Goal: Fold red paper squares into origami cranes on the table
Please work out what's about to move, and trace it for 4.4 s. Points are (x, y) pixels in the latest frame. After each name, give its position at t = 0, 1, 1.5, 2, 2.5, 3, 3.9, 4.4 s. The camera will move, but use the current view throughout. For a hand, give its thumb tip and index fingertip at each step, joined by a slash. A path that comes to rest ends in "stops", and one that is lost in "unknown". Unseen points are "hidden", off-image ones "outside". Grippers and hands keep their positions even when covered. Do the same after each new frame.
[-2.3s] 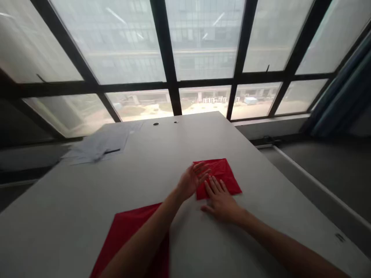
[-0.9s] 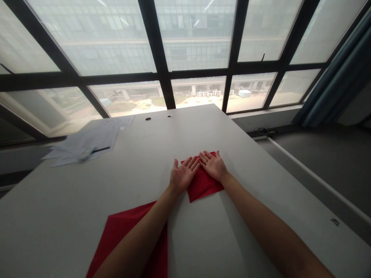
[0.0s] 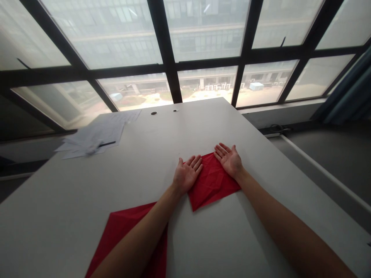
red origami paper square: (211, 178) (206, 178) (208, 177) (209, 176) (208, 176) (215, 165) (220, 186) (222, 183)
left hand: (181, 157)/(194, 154) (178, 157)/(190, 152) (179, 157)/(190, 153) (178, 157)/(190, 153) (177, 157)/(189, 152) (203, 166)/(218, 174) (184, 156)/(195, 152) (190, 158)/(198, 156)
right hand: (233, 146)/(222, 143) (218, 149)/(210, 149) (232, 147)/(224, 144) (240, 152)/(227, 151) (221, 162)/(208, 162) (237, 159)/(226, 154) (227, 162)/(219, 169) (238, 150)/(231, 149)

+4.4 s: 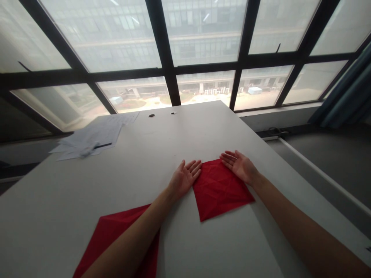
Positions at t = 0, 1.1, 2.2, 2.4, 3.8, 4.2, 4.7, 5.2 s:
red origami paper square: (219, 186) (217, 185) (216, 183) (217, 183) (210, 187) stops
left hand: (186, 161)/(194, 158) (182, 159)/(191, 156) (195, 164)/(205, 165) (196, 165)/(203, 164) (203, 195)/(201, 175) stops
right hand: (234, 152)/(227, 151) (238, 150)/(227, 148) (230, 151)/(217, 152) (237, 151)/(226, 148) (240, 149)/(228, 146) (220, 158)/(206, 161) (231, 152)/(220, 150) (232, 152)/(221, 150)

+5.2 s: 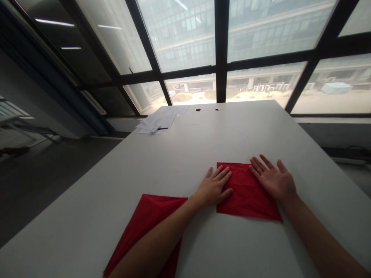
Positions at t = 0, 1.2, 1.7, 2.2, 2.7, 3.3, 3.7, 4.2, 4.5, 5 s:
red origami paper square: (243, 188) (243, 188) (244, 188) (243, 188) (243, 188) (243, 187) (243, 188) (240, 183) (238, 180) (233, 174)
right hand: (277, 160)/(263, 155) (290, 162)/(273, 154) (294, 164)/(276, 156) (263, 168)/(246, 168) (273, 164)/(252, 162) (259, 171)/(243, 170) (297, 164)/(283, 156) (283, 163)/(278, 158) (251, 173)/(248, 170) (250, 174)/(249, 175)

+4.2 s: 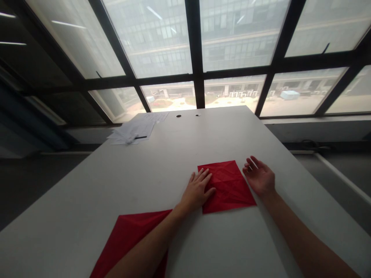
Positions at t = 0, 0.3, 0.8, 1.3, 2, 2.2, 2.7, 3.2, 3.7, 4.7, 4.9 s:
red origami paper square: (224, 185) (221, 182) (217, 177) (215, 172) (215, 179) stops
left hand: (215, 189)/(213, 173) (212, 187)/(213, 176) (205, 178)/(209, 176) (203, 175)/(205, 173) (204, 180)/(207, 169) (205, 180)/(207, 172) (201, 175)/(204, 177) (206, 182)/(208, 169) (206, 181)/(208, 172) (205, 177)/(206, 175) (204, 175)/(205, 176)
right hand: (257, 161)/(253, 157) (232, 174)/(230, 171) (232, 175)/(231, 176) (233, 170)/(232, 168) (228, 178)/(223, 173) (228, 177)/(223, 173) (228, 177)/(225, 176) (226, 177)/(224, 170) (227, 179)/(225, 174) (228, 174)/(227, 177) (226, 175)/(224, 176)

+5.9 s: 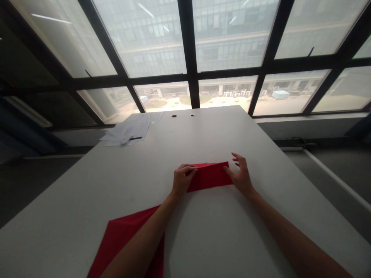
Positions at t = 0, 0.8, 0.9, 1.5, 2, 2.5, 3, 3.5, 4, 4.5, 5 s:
red origami paper square: (209, 175) (211, 179) (210, 180) (214, 181) (213, 182) (214, 182) (213, 182) (212, 181) (211, 180) (211, 183) (212, 183)
left hand: (197, 169)/(198, 170) (203, 177)/(204, 178) (202, 176)/(203, 177) (209, 185)/(208, 168) (208, 187)/(208, 169) (207, 184)/(211, 173) (206, 183)/(210, 177) (205, 177)/(206, 179) (206, 176)/(206, 176) (206, 181)/(206, 181) (206, 182)/(206, 184)
right hand: (226, 166)/(232, 154) (220, 177)/(220, 180) (219, 177)/(220, 180) (221, 177)/(214, 170) (219, 181)/(216, 175) (219, 180)/(217, 178) (218, 180)/(218, 180) (219, 176)/(220, 179) (221, 172)/(218, 175) (220, 175)/(217, 177) (221, 170)/(221, 160)

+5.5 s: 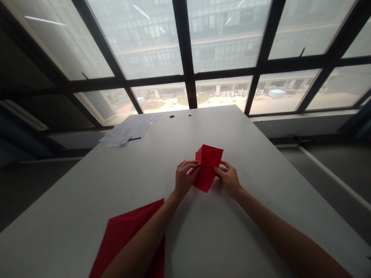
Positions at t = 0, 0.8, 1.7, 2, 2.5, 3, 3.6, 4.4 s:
red origami paper square: (207, 167) (207, 173) (208, 177) (210, 175) (212, 183) (210, 179) (216, 183) (220, 197)
left hand: (199, 168)/(199, 167) (203, 172)/(201, 165) (202, 174)/(204, 162) (205, 171)/(203, 162) (209, 185)/(213, 172) (210, 184)/(211, 169) (213, 188)/(219, 176) (215, 205)/(219, 187)
right hand: (213, 167)/(216, 161) (216, 167)/(215, 169) (213, 172)/(211, 163) (214, 169)/(215, 162) (216, 173)/(212, 169) (212, 182)/(211, 169) (222, 187)/(219, 172) (224, 204)/(222, 185)

